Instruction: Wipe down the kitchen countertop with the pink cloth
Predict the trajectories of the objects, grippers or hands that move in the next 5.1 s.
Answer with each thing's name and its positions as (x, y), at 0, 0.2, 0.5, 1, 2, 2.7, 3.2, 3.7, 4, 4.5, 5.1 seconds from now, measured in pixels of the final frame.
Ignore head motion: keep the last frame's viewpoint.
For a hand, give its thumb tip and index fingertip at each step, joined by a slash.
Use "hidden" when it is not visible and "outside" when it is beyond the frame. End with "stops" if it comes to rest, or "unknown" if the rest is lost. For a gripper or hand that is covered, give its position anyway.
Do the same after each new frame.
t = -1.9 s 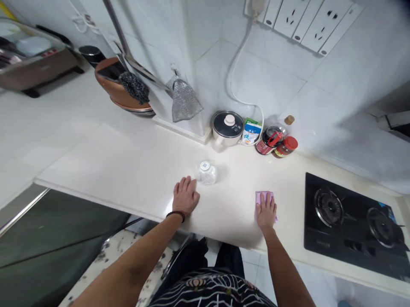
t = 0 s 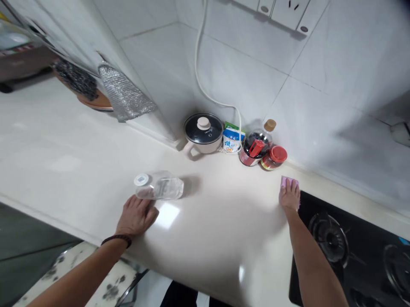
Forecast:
pink cloth: (290, 188) (286, 175) (286, 173) (294, 177) (275, 268) (290, 186) (262, 180) (252, 184) (238, 173) (211, 174) (290, 228)
right hand: (285, 187)/(289, 180) (280, 173)/(280, 167) (281, 172)/(279, 165) (291, 173)/(291, 169) (263, 272)/(273, 257) (285, 186)/(289, 178) (255, 181)/(257, 173) (244, 189)/(246, 179) (232, 176)/(235, 167) (202, 179)/(203, 168) (282, 229)/(289, 217)

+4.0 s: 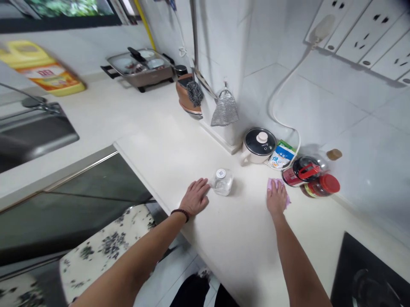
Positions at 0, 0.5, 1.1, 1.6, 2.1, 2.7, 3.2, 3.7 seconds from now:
pink cloth: (277, 188) (252, 181) (326, 268) (243, 218) (293, 280) (237, 221) (244, 262) outside
right hand: (271, 190)/(273, 181) (245, 183)/(247, 174) (317, 265)/(325, 255) (230, 222)/(234, 208) (283, 282)/(288, 266) (226, 227)/(230, 212) (232, 273)/(235, 253) outside/(303, 304)

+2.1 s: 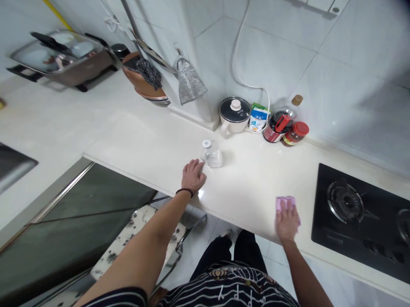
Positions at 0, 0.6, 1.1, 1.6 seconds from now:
pink cloth: (286, 207) (234, 184) (249, 209) (298, 228)
right hand: (280, 211)/(282, 201) (226, 191)/(227, 180) (241, 219)/(240, 206) (288, 227)/(297, 219)

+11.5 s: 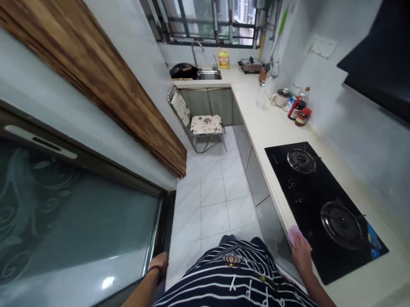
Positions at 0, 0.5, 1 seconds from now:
pink cloth: (297, 236) (265, 164) (260, 151)
right hand: (295, 244)/(291, 233) (264, 169)/(263, 164) (259, 156)/(258, 152)

